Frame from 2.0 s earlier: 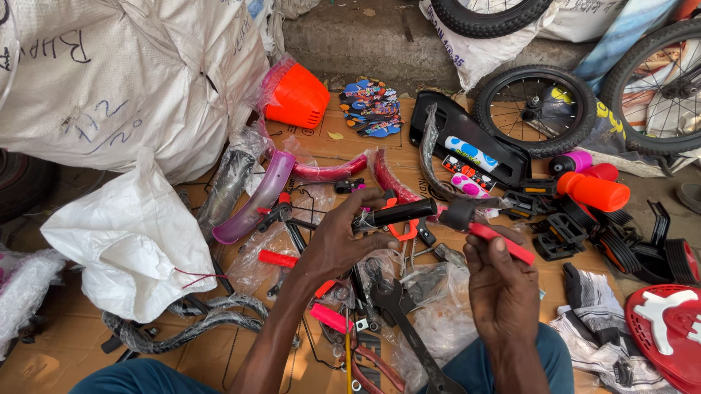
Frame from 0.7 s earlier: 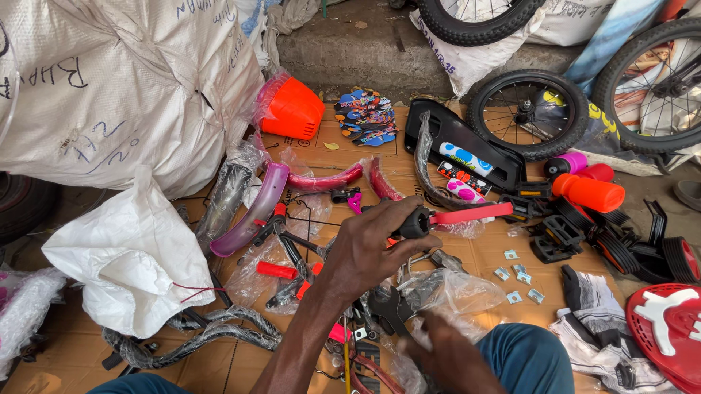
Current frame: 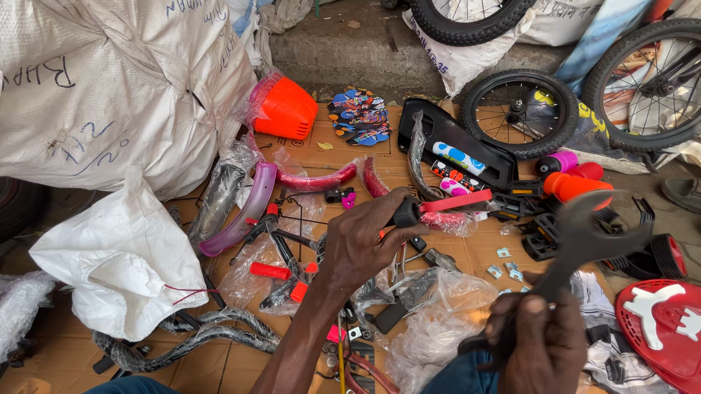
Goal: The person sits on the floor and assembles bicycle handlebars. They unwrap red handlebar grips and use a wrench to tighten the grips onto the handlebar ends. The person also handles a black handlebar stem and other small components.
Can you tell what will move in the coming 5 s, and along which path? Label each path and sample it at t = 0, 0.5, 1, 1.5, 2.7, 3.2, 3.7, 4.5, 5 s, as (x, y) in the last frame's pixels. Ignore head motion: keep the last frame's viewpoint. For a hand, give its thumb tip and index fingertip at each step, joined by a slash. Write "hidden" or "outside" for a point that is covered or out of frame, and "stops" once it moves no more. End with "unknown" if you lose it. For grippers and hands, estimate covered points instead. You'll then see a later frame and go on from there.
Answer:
black bicycle handlebar: (390, 221) (381, 223) (380, 218) (378, 223) (349, 229) (344, 230) (340, 229) (353, 221) (376, 218)
red brake lever with black clamp: (444, 204) (439, 204) (437, 200) (436, 206) (433, 206) (428, 208) (426, 208) (451, 211) (420, 216)
large black open-ended wrench: (553, 279) (555, 275) (607, 293) (618, 286) (635, 290) (624, 288) (592, 278) (429, 266) (467, 313)
left hand: (418, 232)/(401, 191) (413, 234)/(397, 191) (407, 230)/(397, 189) (403, 231)/(393, 192) (357, 236)/(347, 222) (354, 235)/(336, 218) (369, 243)/(332, 206) (331, 208)/(339, 198) (421, 246)/(368, 206)
right hand: (526, 301)/(527, 283) (538, 285)/(532, 271) (588, 307)/(577, 298) (570, 277)/(564, 268) (635, 293)/(612, 286) (652, 279)/(627, 269) (599, 255)/(593, 252) (414, 282)/(421, 268) (459, 309)/(458, 296)

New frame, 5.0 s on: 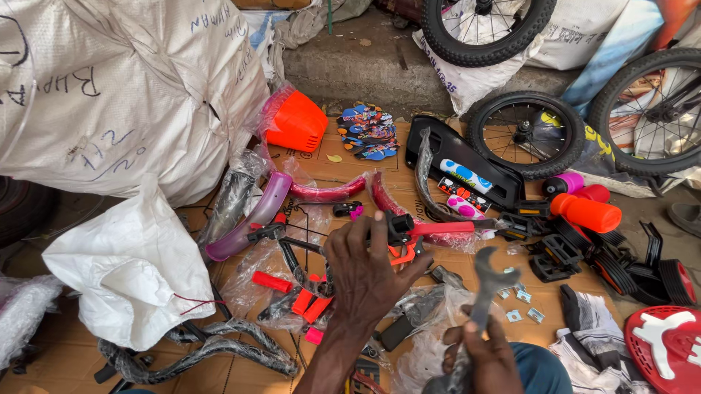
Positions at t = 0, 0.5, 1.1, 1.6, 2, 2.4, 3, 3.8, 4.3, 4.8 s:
black bicycle handlebar: (387, 230) (374, 240) (370, 240) (327, 270) (332, 243) (319, 247) (319, 245) (320, 244) (311, 243) (322, 237)
red brake lever with black clamp: (429, 229) (412, 241) (390, 261) (370, 228) (370, 228) (354, 235) (355, 234) (354, 232) (342, 235) (326, 243)
large black open-ended wrench: (474, 326) (427, 342) (437, 346) (450, 314) (597, 306) (384, 283) (377, 270) (534, 270) (367, 274) (437, 317)
left hand: (430, 258)/(379, 218) (403, 239)/(366, 231) (370, 292)/(362, 229) (351, 255)/(377, 218) (351, 244)/(347, 239) (342, 243)/(337, 247) (343, 239)/(338, 246) (342, 238)/(339, 243) (350, 236)/(341, 238) (344, 240)/(338, 231)
right hand: (465, 322)/(463, 309) (416, 354)/(418, 340) (431, 354)/(424, 337) (430, 367)/(434, 337) (561, 327)/(595, 297) (393, 324)/(394, 277) (386, 318)/(392, 271) (486, 302)/(500, 272) (378, 310)/(387, 267) (428, 332)/(441, 319)

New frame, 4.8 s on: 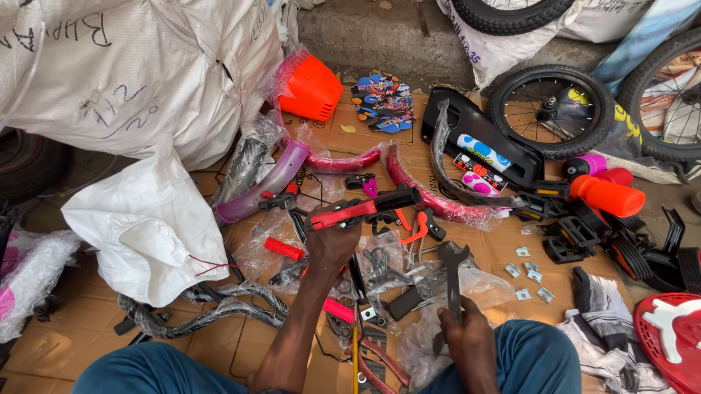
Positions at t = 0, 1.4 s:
large black open-ended wrench: (453, 293) (440, 288)
red handlebar grip: (284, 248) (364, 325)
right hand: (442, 307)/(455, 296) (376, 326)/(374, 308)

